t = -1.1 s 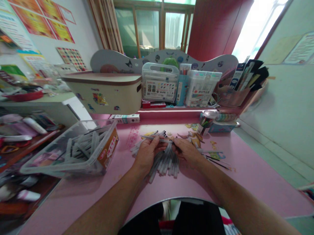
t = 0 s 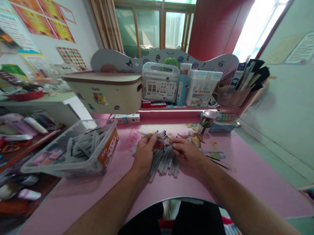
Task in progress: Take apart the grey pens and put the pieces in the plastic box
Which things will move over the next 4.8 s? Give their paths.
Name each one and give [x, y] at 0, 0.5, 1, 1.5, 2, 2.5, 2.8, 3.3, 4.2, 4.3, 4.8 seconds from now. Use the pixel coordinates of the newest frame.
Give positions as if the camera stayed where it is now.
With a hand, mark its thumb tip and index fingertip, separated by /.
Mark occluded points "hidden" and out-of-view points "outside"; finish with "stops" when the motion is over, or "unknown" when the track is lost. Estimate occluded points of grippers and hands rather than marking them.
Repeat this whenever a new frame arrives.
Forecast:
grey pen: [151, 137] [136, 133] [156, 137] [164, 152] [164, 153] [129, 126] [82, 112] [83, 136] hidden hidden hidden
grey pen: hidden hidden hidden hidden hidden [179, 159] [179, 159] [179, 159] [180, 155] [181, 154] [183, 154]
thin black pen refill: hidden [158, 138] [152, 139] [145, 134] [137, 129] [126, 122] [77, 112] hidden hidden hidden hidden
left hand: [157, 134]/[160, 138] [140, 128]/[144, 131] [163, 138]/[164, 141] [166, 144]/[170, 141] [164, 143]/[168, 140] [140, 129]/[141, 132] [94, 120]/[98, 121] [90, 134]/[86, 131] [177, 149]/[179, 147] [168, 147]/[171, 145] [165, 147]/[168, 145]
right hand: [171, 146]/[169, 144] [174, 143]/[179, 146] [166, 149]/[168, 151] [176, 148]/[171, 145] [176, 142]/[170, 139] [179, 136]/[175, 140] [179, 137]/[175, 137] [182, 143]/[180, 143] [178, 147]/[182, 150] [180, 147]/[182, 149] [182, 147]/[183, 149]

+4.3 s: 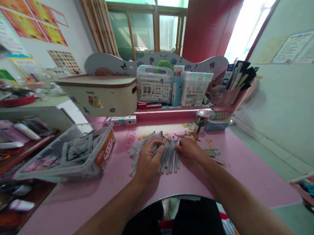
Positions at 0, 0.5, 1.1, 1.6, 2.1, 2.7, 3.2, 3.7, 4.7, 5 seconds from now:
grey pen: [178, 153] [180, 153] [161, 146] [156, 142] [154, 144] [155, 144] [156, 143] stops
left hand: [165, 146]/[167, 144] [161, 146]/[165, 144] [164, 145]/[165, 141] [159, 141]/[159, 144] [159, 141]/[159, 143] [160, 141]/[159, 143] [160, 142]/[159, 143] [159, 140]/[158, 143] stops
right hand: [177, 146]/[180, 148] [179, 146]/[181, 149] [165, 147]/[166, 148] [162, 149]/[161, 156] stops

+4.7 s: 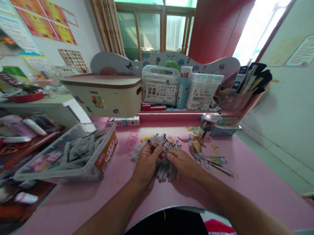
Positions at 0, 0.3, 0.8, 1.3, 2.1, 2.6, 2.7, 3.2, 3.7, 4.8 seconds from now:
grey pen: [158, 148] [158, 147] [155, 145] [153, 160] [157, 144] [158, 145] [158, 145] [158, 145] [157, 145] [155, 145]
left hand: [163, 146]/[162, 148] [161, 145]/[161, 148] [157, 141]/[154, 139] [165, 152]/[166, 151] [158, 140]/[161, 142] stops
right hand: [165, 154]/[166, 163] [166, 155]/[164, 162] [168, 153]/[165, 150] [171, 145]/[174, 154] [172, 144]/[173, 154] [171, 147]/[173, 148] [172, 146]/[173, 148] [174, 143]/[173, 151] [171, 145]/[173, 151] [168, 152]/[168, 154]

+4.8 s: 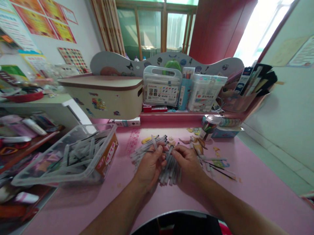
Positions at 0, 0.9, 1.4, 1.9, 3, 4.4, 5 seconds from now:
grey pen: [156, 148] [165, 162] [105, 127] [85, 133] hidden hidden hidden
grey pen: hidden hidden [180, 167] [180, 167] [180, 164] [160, 150] [161, 150]
thin black pen refill: [149, 151] [121, 142] [92, 131] [94, 125] [92, 136] stops
left hand: [160, 145]/[161, 146] [166, 154]/[168, 147] [119, 130]/[122, 141] [96, 127]/[95, 128] [172, 191]/[178, 196] [161, 149]/[159, 148] [166, 152]/[167, 153]
right hand: [170, 156]/[170, 158] [169, 161]/[160, 152] [179, 149]/[174, 145] [179, 149]/[174, 146] [182, 153]/[182, 155] [170, 156]/[166, 160] [167, 157]/[160, 159]

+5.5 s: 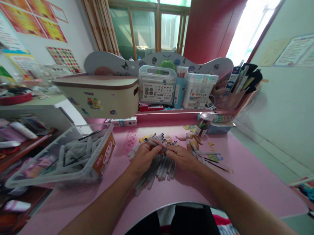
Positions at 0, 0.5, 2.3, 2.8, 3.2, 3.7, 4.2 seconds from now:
grey pen: [159, 146] [155, 143] [155, 145] [155, 145] [155, 145] [155, 145] [152, 143]
left hand: [164, 147]/[165, 148] [158, 141]/[157, 142] [156, 142]/[160, 142] [157, 143]/[160, 142] [157, 143]/[159, 142] [158, 143]/[161, 143] [154, 140]/[156, 140]
right hand: [165, 153]/[162, 157] [174, 149]/[173, 148] [169, 144]/[171, 146] [171, 142]/[170, 148] [171, 142]/[171, 149] [170, 142]/[171, 150] [170, 146]/[173, 144]

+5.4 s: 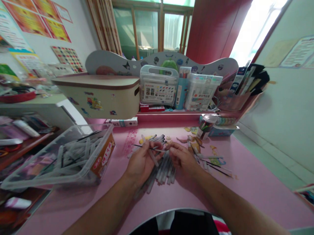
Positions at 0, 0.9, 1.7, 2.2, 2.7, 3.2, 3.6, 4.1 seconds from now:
grey pen: [151, 153] [160, 164] [123, 140] [75, 134] hidden hidden hidden hidden
grey pen: hidden hidden [174, 166] [174, 166] [174, 166] [175, 166] [188, 165] [164, 155]
thin black pen refill: [149, 148] hidden [120, 140] [79, 134] hidden hidden hidden hidden
left hand: [150, 141]/[153, 148] [163, 156]/[166, 149] [131, 147]/[135, 144] [84, 102]/[98, 110] [106, 134]/[113, 129] [166, 155]/[172, 153] [158, 155]/[162, 151] [166, 156]/[166, 152]
right hand: [168, 151]/[167, 148] [170, 162]/[159, 141] [178, 148]/[176, 135] [178, 147]/[176, 136] [180, 145]/[176, 144] [179, 151]/[181, 154] [182, 149]/[184, 151] [166, 158]/[161, 154]

